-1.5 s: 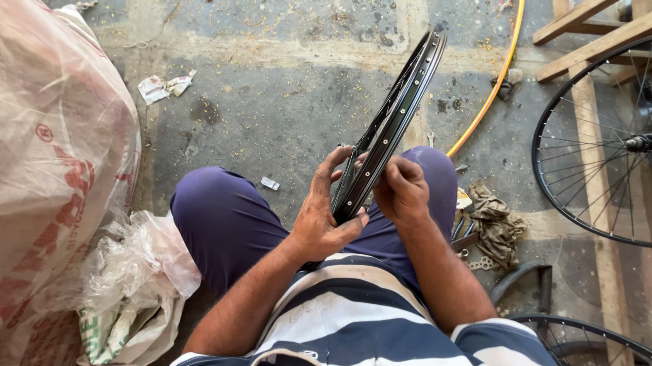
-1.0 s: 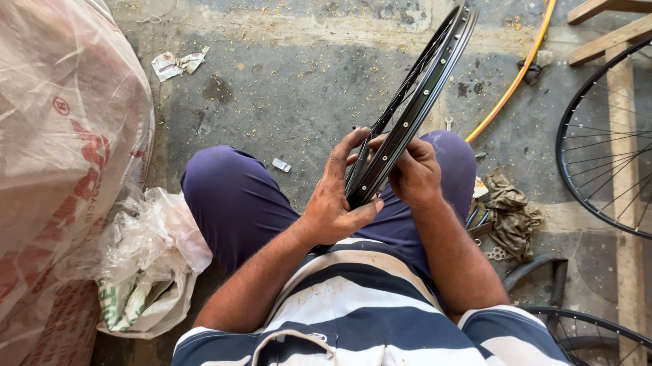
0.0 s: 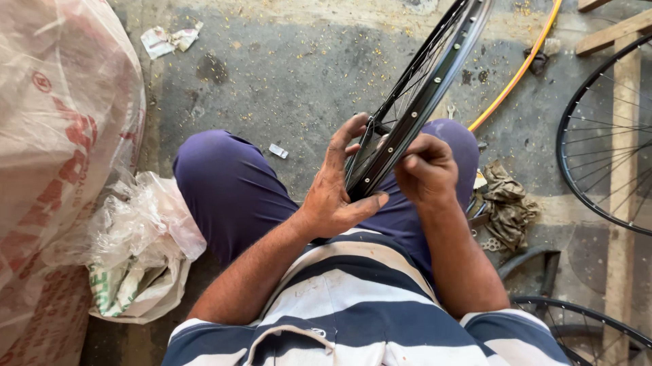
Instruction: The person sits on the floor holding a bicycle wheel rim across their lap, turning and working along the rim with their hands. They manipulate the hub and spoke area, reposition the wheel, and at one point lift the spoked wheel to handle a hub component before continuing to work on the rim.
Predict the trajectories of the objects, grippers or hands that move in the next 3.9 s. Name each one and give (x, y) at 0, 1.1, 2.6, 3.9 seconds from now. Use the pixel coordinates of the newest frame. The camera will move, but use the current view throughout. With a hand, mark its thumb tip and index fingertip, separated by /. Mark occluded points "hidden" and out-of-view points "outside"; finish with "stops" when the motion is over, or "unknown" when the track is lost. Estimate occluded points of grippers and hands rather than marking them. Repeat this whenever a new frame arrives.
black spoked bicycle wheel: (416, 100) (426, 108) (416, 117) (397, 100)
small metal spoke wrench: (383, 142) hidden hidden (404, 120)
left hand: (382, 199)/(358, 117) (388, 208)/(367, 124) (385, 137)/(404, 142) (371, 177)/(370, 97)
right hand: (399, 164)/(400, 151) (408, 167)/(410, 142) (392, 164)/(399, 133) (393, 139)/(415, 114)

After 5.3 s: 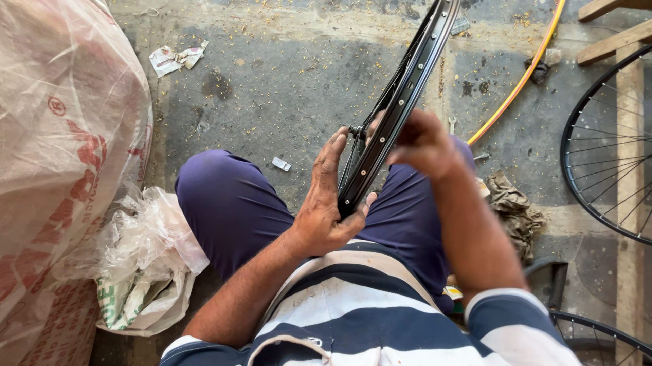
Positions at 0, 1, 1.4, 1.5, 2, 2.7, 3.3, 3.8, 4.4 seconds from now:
black spoked bicycle wheel: (397, 107) (402, 112) (401, 115) (398, 118) (398, 121) (397, 111) (404, 105) stops
left hand: (364, 203)/(337, 137) (366, 206)/(360, 154) (365, 205)/(347, 148) (365, 216)/(353, 156) (344, 225)/(350, 176) (371, 208)/(344, 158) (383, 202)/(364, 158) (379, 199)/(356, 180) (382, 199)/(357, 180)
right hand: (388, 161)/(376, 123) (402, 138)/(383, 127) (375, 140)/(402, 143) (376, 149)/(386, 139) (425, 124)/(431, 110) (389, 135)/(375, 105) (382, 162)/(390, 141) (368, 149)/(382, 133) (379, 150)/(383, 128)

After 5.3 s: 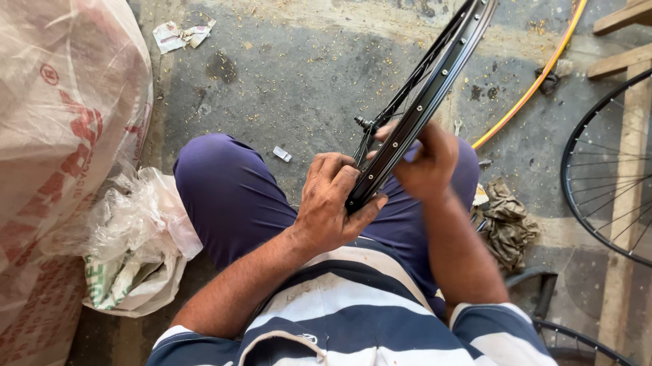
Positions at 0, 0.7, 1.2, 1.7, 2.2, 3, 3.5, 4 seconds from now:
black spoked bicycle wheel: (418, 105) (414, 101) (398, 111) (412, 109) (411, 108) (406, 120) (416, 104) (409, 113)
left hand: (385, 200)/(362, 179) (378, 199)/(356, 179) (413, 142)/(395, 55) (367, 203)/(353, 136) (364, 203)/(350, 136) (383, 168)/(357, 81) (392, 213)/(354, 126) (382, 201)/(350, 125)
right hand: (372, 147)/(391, 130) (386, 152)/(386, 126) (414, 140)/(391, 112) (403, 140)/(388, 128) (380, 171)/(394, 155) (394, 161)/(377, 137) (385, 182)/(397, 163) (366, 156)/(378, 134)

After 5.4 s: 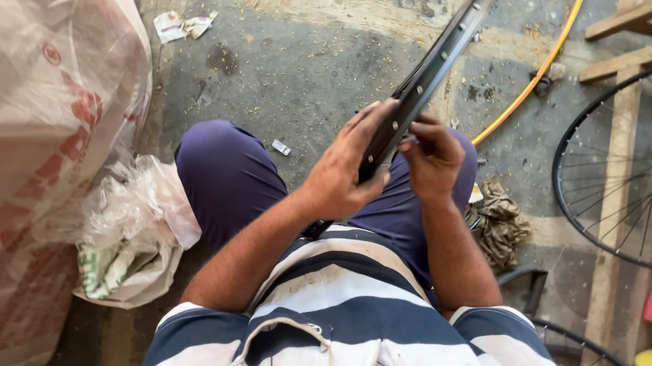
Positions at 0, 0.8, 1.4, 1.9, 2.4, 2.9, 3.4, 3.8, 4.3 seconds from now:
black spoked bicycle wheel: (405, 107) (406, 100) (411, 101) (413, 98) stops
small metal spoke wrench: (409, 139) hidden hidden hidden hidden (390, 133) hidden hidden hidden
left hand: (384, 177)/(383, 100) (388, 190)/(354, 101) (389, 190)/(352, 103) (390, 193)/(353, 104) (395, 196)/(358, 106) (395, 199)/(356, 110) (395, 197)/(361, 112) (392, 196)/(353, 109) (392, 197)/(353, 109)
right hand: (409, 144)/(415, 128) (387, 149)/(395, 137) (401, 135)/(383, 117) (406, 140)/(396, 121) (378, 150)/(405, 144) (392, 157)/(386, 127) (399, 155)/(399, 123) (386, 154)/(376, 132) (390, 155)/(404, 141)

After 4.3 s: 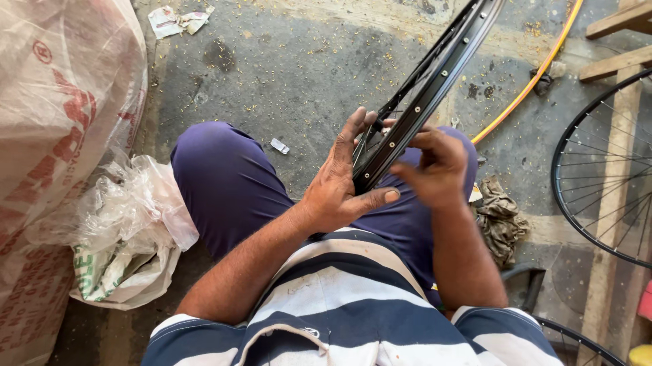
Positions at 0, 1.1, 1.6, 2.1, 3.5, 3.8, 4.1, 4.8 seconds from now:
black spoked bicycle wheel: (421, 99) (416, 110) (422, 102) (420, 104) (401, 101) (413, 89) (411, 94) (412, 96)
left hand: (395, 199)/(355, 109) (372, 215)/(362, 151) (393, 192)/(374, 113) (385, 204)/(356, 126) (372, 178)/(371, 103) (370, 189)/(351, 114) stops
right hand: (392, 156)/(406, 142) (427, 113)/(411, 93) (412, 139)/(416, 124) (367, 148)/(373, 126) (401, 131)/(412, 115) (400, 133)/(393, 109) (418, 144)/(415, 126) (376, 123)/(402, 124)

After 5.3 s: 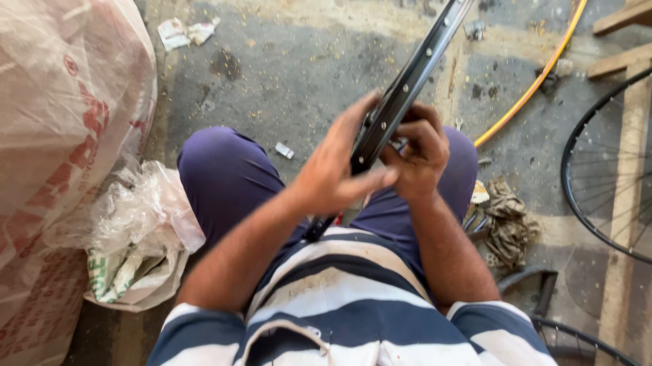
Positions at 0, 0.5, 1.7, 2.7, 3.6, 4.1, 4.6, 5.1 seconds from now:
black spoked bicycle wheel: (395, 105) (415, 109) (419, 93) (418, 93) (409, 101) (416, 95) (408, 94) (409, 98)
left hand: (383, 174)/(367, 96) (359, 204)/(359, 159) (401, 181)/(385, 114) (392, 191)/(354, 116) (417, 152)/(396, 54) (371, 190)/(360, 118) (368, 192)/(348, 115) (372, 193)/(343, 118)
right hand: (377, 145)/(391, 137) (411, 135)/(406, 120) (392, 143)/(400, 103) (377, 126)/(404, 136) (385, 152)/(394, 136) (414, 131)/(400, 113) (389, 147)/(410, 133) (386, 138)/(383, 112)

